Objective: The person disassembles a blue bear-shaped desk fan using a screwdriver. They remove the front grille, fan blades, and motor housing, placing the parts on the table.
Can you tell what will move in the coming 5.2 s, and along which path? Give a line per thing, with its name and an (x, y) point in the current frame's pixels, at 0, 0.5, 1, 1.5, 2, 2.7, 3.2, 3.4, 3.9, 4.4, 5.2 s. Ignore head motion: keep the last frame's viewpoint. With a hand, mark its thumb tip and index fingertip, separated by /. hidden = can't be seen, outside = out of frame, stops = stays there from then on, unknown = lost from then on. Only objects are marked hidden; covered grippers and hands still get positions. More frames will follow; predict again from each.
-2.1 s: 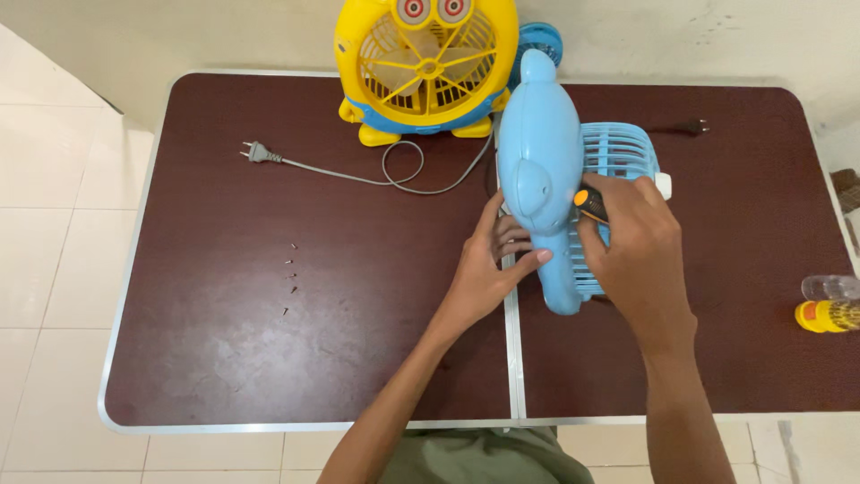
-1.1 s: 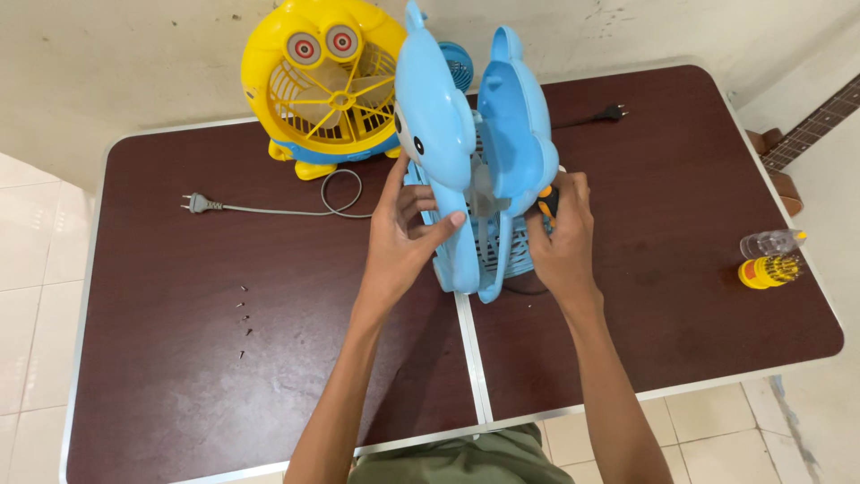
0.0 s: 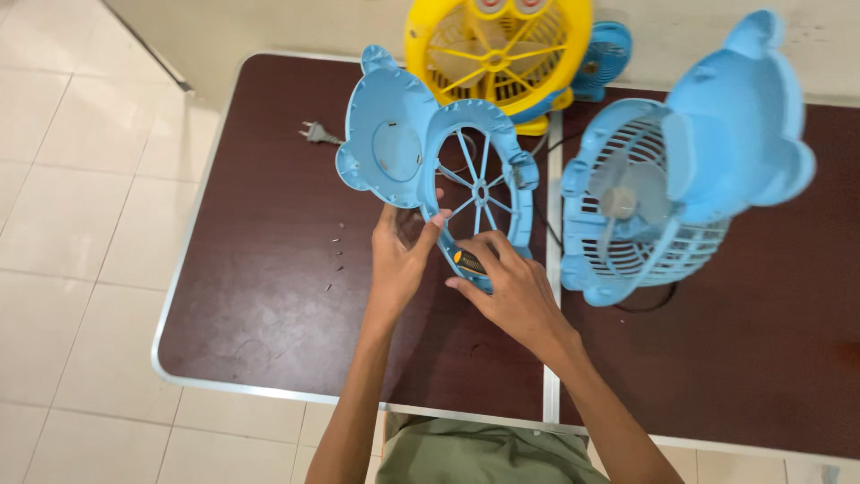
blue bear-shaped front grille: (446, 168) (317, 184) (277, 186) (263, 180) stops
black and orange screwdriver: (469, 262) (386, 274) (357, 252) (346, 219) (358, 234) (328, 260) (335, 271) (344, 264) (405, 242) (539, 243) (657, 273)
bunch of small dark screws: (337, 254) (337, 254) (337, 254) (337, 254) (337, 254) (323, 271) (327, 275) stops
left hand: (441, 219)/(426, 185) (304, 232)/(299, 216) (276, 235)/(275, 225) (287, 231)/(276, 226) (334, 275)/(307, 236) (314, 271)/(307, 245) (323, 277)/(319, 253) (325, 272)/(320, 250) (376, 254)/(370, 226) (500, 232)/(501, 207) (570, 258)/(575, 234)
right hand: (449, 286)/(463, 247) (388, 283)/(379, 265) (367, 253)/(349, 241) (353, 215)/(339, 208) (347, 234)/(341, 220) (337, 268)/(315, 242) (335, 279)/(320, 262) (334, 272)/(323, 257) (399, 249)/(389, 229) (526, 237)/(527, 210) (626, 241)/(675, 236)

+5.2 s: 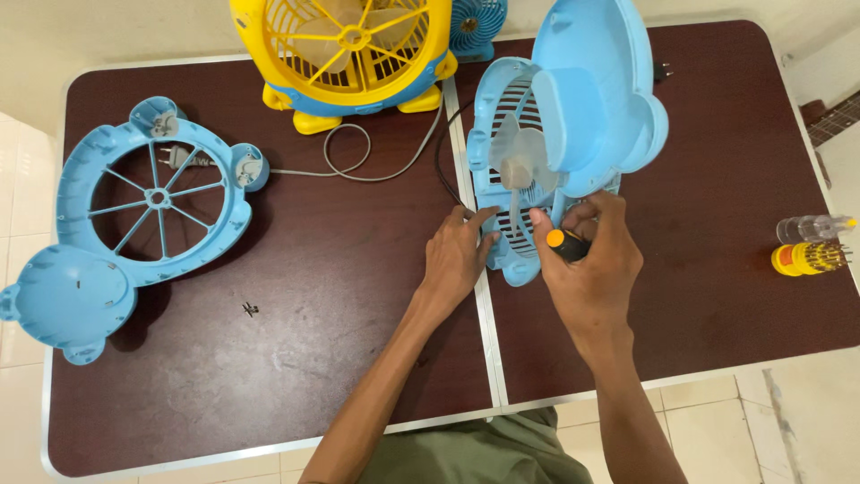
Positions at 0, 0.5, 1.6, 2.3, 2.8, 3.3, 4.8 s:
black and orange screwdriver: (567, 245) (586, 246) (589, 246) (574, 264) (387, 269) (287, 307) (599, 258)
small dark screw: hidden hidden hidden (540, 226) (359, 253) (270, 312) hidden
left hand: (495, 234)/(495, 208) (491, 224)/(498, 204) (550, 237)/(543, 210) (529, 237)/(526, 216) (355, 262)/(350, 251) (271, 320)/(264, 315) (488, 247)/(489, 231)
right hand: (531, 216)/(576, 202) (550, 214)/(581, 199) (561, 213)/(569, 207) (543, 225)/(553, 222) (370, 265)/(365, 246) (280, 311)/(272, 302) (560, 224)/(587, 216)

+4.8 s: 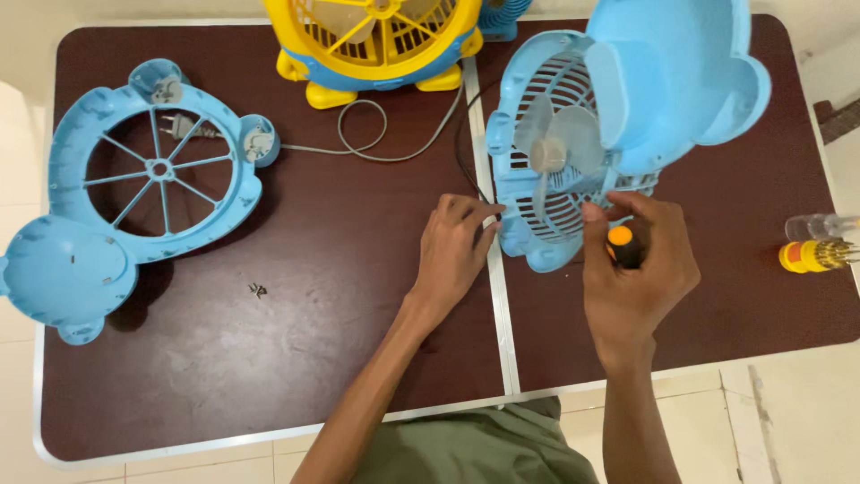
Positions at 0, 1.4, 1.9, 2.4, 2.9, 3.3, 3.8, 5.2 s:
blue bear-shaped rear fan housing: (598, 134) (603, 146) (569, 154) (481, 165) (468, 160) (462, 154) (458, 162) (474, 166)
black and orange screwdriver: (623, 242) (702, 228) (670, 223) (585, 209) (570, 195) (643, 155) (625, 96) (596, 112)
small dark screw: hidden hidden hidden hidden (621, 85) (621, 85) hidden (545, 115)
left hand: (498, 227)/(500, 209) (493, 239)/(511, 222) (463, 250)/(484, 231) (411, 243)/(419, 247) (485, 200)/(509, 167) (606, 168)/(621, 113) (617, 133)/(609, 91) (559, 115)/(568, 90)
right hand: (585, 205)/(614, 198) (654, 204)/(678, 180) (626, 207)/(642, 190) (552, 202)/(556, 187) (552, 183)/(545, 179) (626, 141)/(626, 144) (614, 89)/(625, 80) (560, 107)/(552, 111)

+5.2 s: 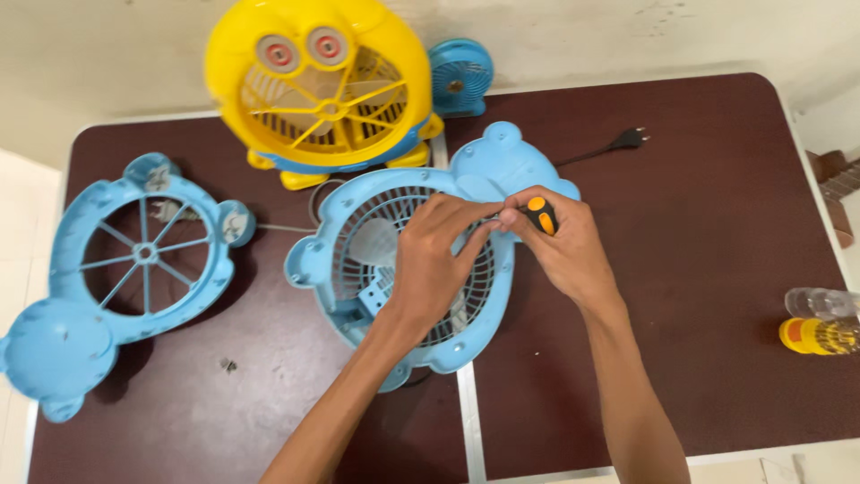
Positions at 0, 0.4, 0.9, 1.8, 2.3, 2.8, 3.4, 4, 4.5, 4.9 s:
black and orange screwdriver: (539, 215) (395, 265) (295, 324) (390, 248) (454, 272) (515, 283) (521, 290) (530, 299) (536, 303) (527, 304)
translucent three-blade propeller: (387, 250) (387, 250) (387, 250) (387, 250) (433, 279) (482, 301) (491, 311) (497, 308) (497, 308) (488, 310)
small dark screw: (494, 216) (321, 276) (235, 357) (251, 365) stops
left hand: (494, 227)/(498, 206) (318, 290)/(308, 277) (233, 361)/(226, 352) (273, 306)/(261, 284) (321, 277)/(312, 246) (375, 266)/(373, 234) (489, 307)/(462, 323) (501, 304)/(480, 301) (508, 303)/(492, 305) (501, 309)/(484, 302)
right hand: (502, 213)/(500, 213) (356, 276)/(362, 265) (271, 339)/(268, 323) (365, 249)/(368, 234) (425, 280)/(448, 270) (481, 296)/(508, 304) (490, 292)/(496, 312) (491, 278)/(502, 310) (498, 271)/(504, 290) (495, 268)/(496, 300)

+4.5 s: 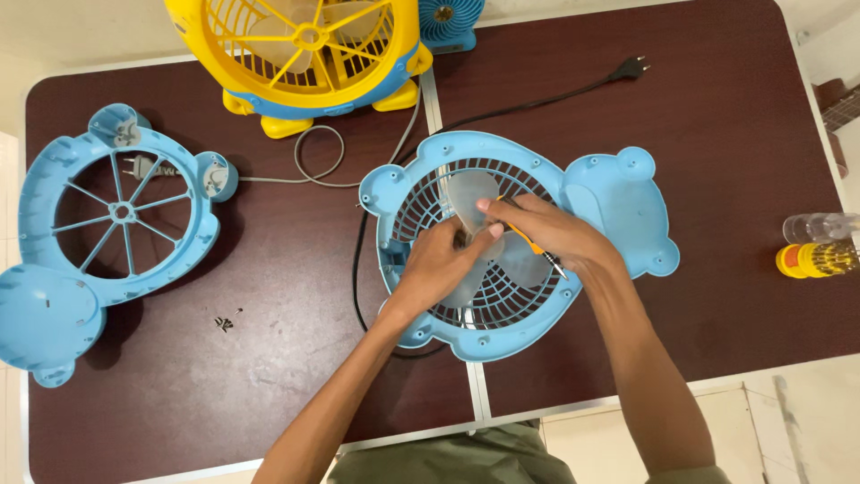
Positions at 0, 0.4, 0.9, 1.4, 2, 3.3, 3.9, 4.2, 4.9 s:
black and orange screwdriver: (527, 235) (518, 236) (455, 199) (293, 212) (270, 203) (325, 203) (274, 255) (256, 288) (244, 291)
translucent three-blade propeller: (488, 242) (476, 243) (361, 232) (182, 257) (176, 246) (151, 251) stops
small dark screw: (357, 206) (357, 206) hidden hidden hidden hidden (247, 282) (219, 322) hidden
left hand: (499, 234)/(482, 241) (492, 239)/(474, 237) (376, 220)/(379, 224) (227, 272)/(189, 250) (201, 258)/(170, 246) (330, 232)/(327, 225) (258, 286)/(254, 284) (230, 320)/(217, 317) (219, 325)/(211, 317)
right hand: (487, 203)/(494, 226) (484, 198)/(486, 235) (420, 202)/(428, 209) (262, 232)/(269, 227) (249, 217)/(251, 202) (307, 212)/(315, 205) (266, 268)/(264, 255) (249, 303)/(245, 293) (232, 312)/(231, 300)

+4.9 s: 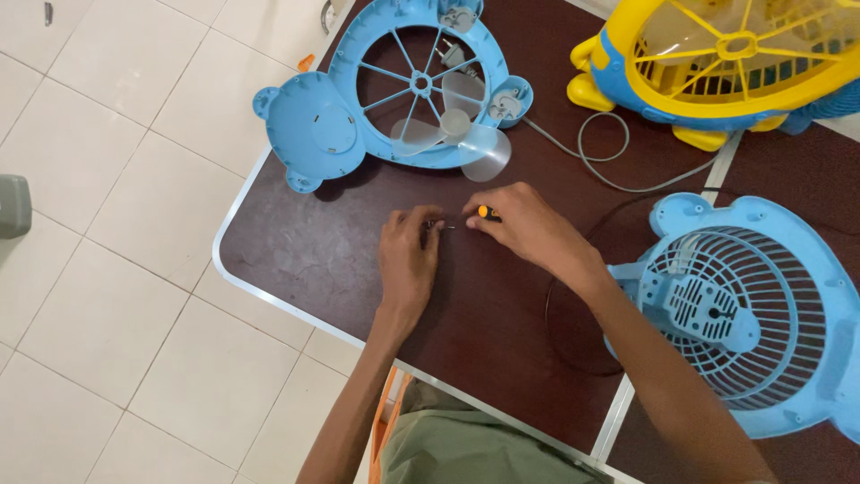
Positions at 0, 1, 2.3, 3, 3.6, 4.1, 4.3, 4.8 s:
black and orange screwdriver: (488, 212) (821, 283) (834, 317) (802, 312) (786, 317) stops
left hand: (438, 225)/(436, 213) (695, 260)/(725, 231) (657, 343)/(712, 286) (623, 307)/(672, 254) (669, 323)/(717, 269) (659, 323)/(712, 271) (707, 322)/(740, 278) (794, 317)/(822, 290)
right hand: (468, 225)/(466, 212) (808, 252)/(792, 236) (841, 284)/(819, 268) (776, 296)/(780, 294) (765, 298)/(772, 300) (770, 299)/(775, 300) (766, 300)/(771, 302) (767, 298)/(779, 301)

